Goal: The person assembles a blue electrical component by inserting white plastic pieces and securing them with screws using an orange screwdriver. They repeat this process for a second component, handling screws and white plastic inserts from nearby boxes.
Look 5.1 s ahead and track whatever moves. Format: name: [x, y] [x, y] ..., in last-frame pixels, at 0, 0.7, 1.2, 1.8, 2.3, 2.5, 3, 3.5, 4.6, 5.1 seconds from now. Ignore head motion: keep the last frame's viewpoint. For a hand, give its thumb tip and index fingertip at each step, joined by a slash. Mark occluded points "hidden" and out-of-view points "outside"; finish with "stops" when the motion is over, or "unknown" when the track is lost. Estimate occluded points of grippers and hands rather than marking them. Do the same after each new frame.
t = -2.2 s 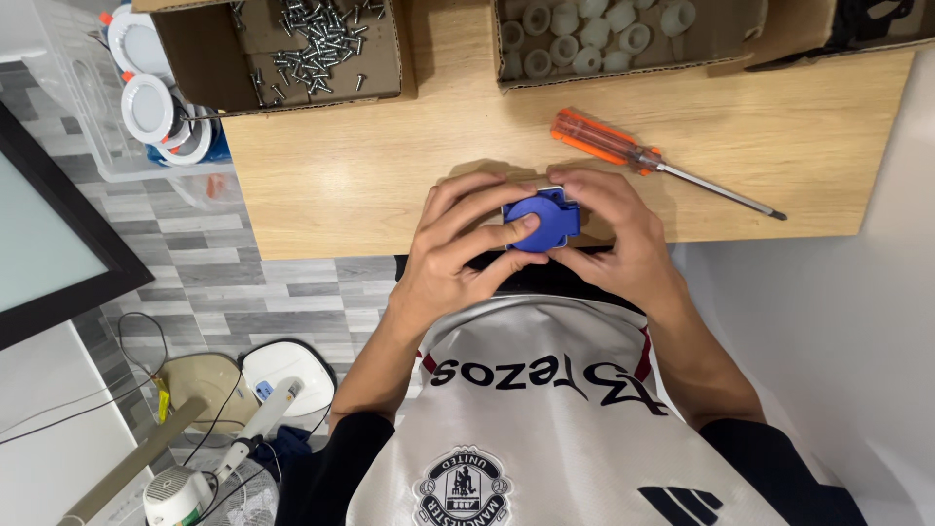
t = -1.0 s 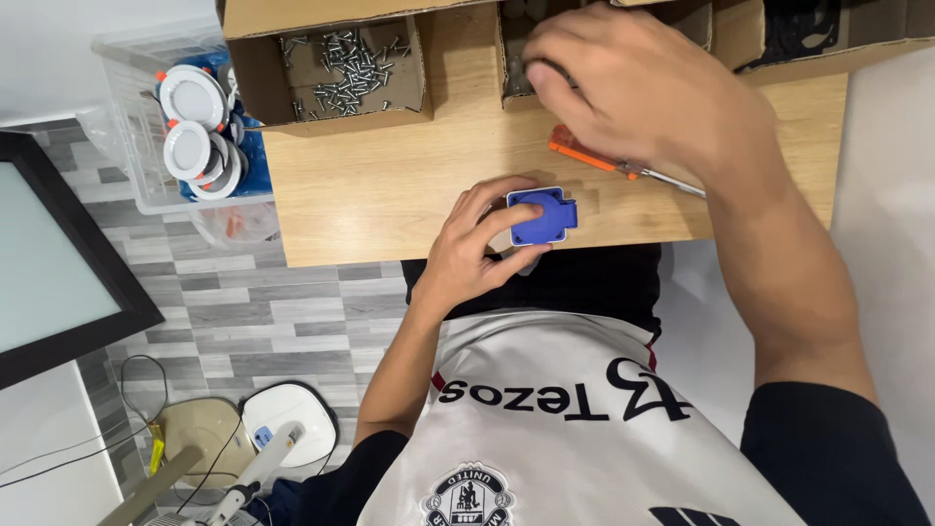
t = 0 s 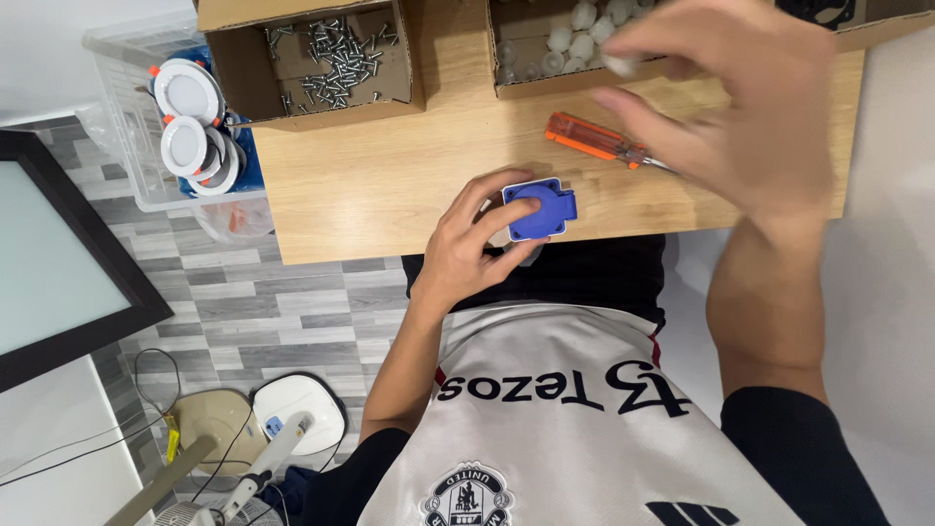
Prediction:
blue and white electrical socket: [538, 210] [531, 208] [521, 228] [524, 233] [527, 243] [528, 245] [532, 232] [522, 221] [527, 217] [529, 216]
white plastic insert: [619, 63] [621, 192] [574, 216] [567, 223] [569, 233] [570, 232] hidden hidden hidden hidden
orange screwdriver: [643, 158] [643, 158] [643, 158] [643, 158] [643, 158] [643, 158] [643, 158] [641, 150] [458, 23] [416, 33]
left hand: [543, 234]/[537, 205] [544, 234]/[531, 200] [534, 254]/[517, 224] [530, 254]/[520, 233] [529, 267]/[519, 251] [529, 267]/[524, 258] [538, 253]/[537, 246] [534, 245]/[521, 217] [538, 244]/[519, 209] [535, 241]/[522, 206]
right hand: [589, 82]/[610, 61] [621, 201]/[625, 174] [574, 224]/[575, 204] [569, 228]/[567, 218] [565, 237]/[565, 227] [569, 236]/[572, 217] [584, 197]/[580, 205] [575, 152]/[593, 126] [476, 48]/[529, 4] [424, 51]/[457, 15]

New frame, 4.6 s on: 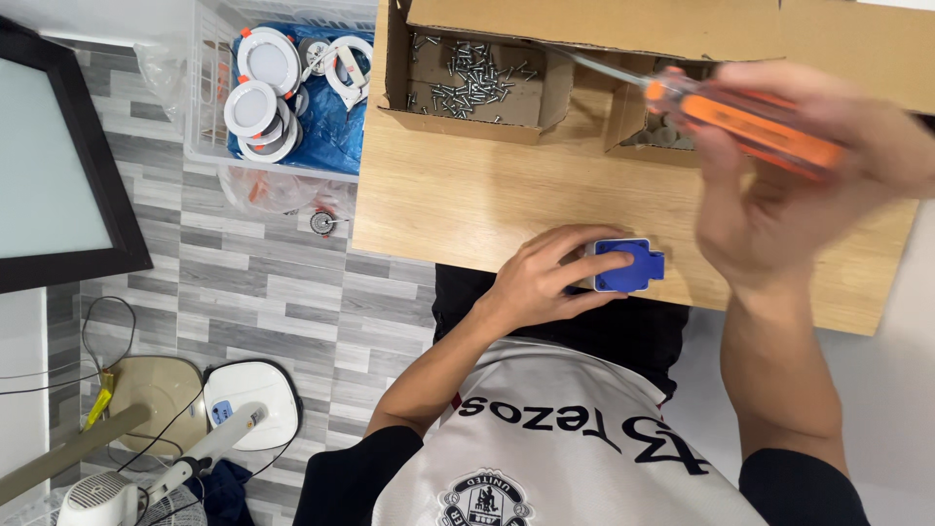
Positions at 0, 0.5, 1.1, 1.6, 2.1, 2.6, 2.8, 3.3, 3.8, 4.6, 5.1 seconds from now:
orange screwdriver: [665, 91] [601, 85] [701, 106] [805, 226] [784, 273] [778, 281] [777, 292] [802, 300] [838, 266] [775, 249] [756, 262]
small metal screw: hidden hidden [552, 74] [585, 178] [581, 246] [573, 253] [573, 256] [584, 287] [689, 247] [714, 254] [682, 248]
left hand: [623, 293]/[626, 257] [621, 289]/[627, 255] [627, 289]/[630, 256] [572, 250]/[556, 219] [584, 249]/[574, 243] [577, 256]/[565, 256] [579, 261]/[569, 260] [600, 293]/[592, 291] [657, 303]/[637, 262] [641, 297]/[633, 257] [641, 295]/[635, 256]
right hand: [714, 118]/[815, 103] [624, 104]/[683, 86] [777, 128]/[878, 123] outside/[925, 229] [924, 301]/outside [926, 314]/outside [919, 331]/outside outside/[904, 284] outside/[928, 239] [808, 270]/outside [711, 243]/[880, 286]

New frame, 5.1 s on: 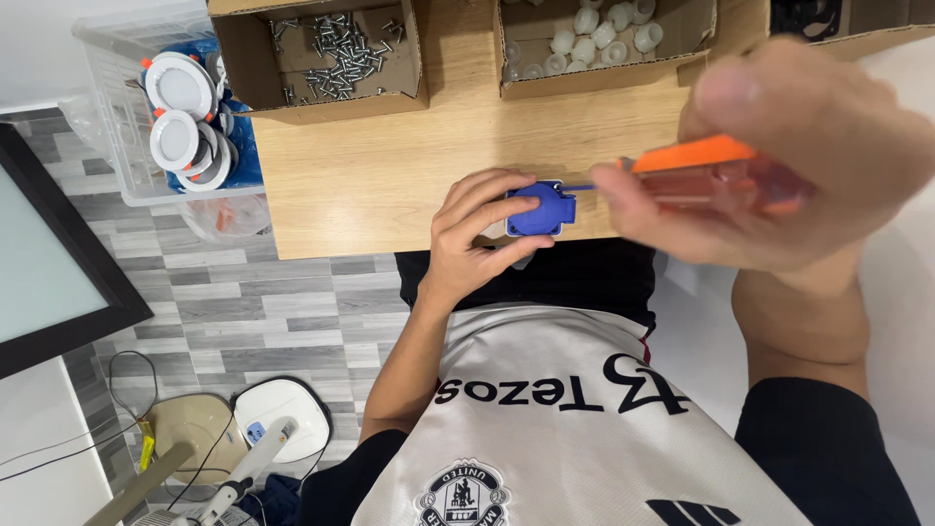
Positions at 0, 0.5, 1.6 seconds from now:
orange screwdriver: [643, 181] [636, 239] [621, 193]
right hand: [586, 173]/[758, 179] [688, 256]/[629, 223] [620, 210]/[665, 192]

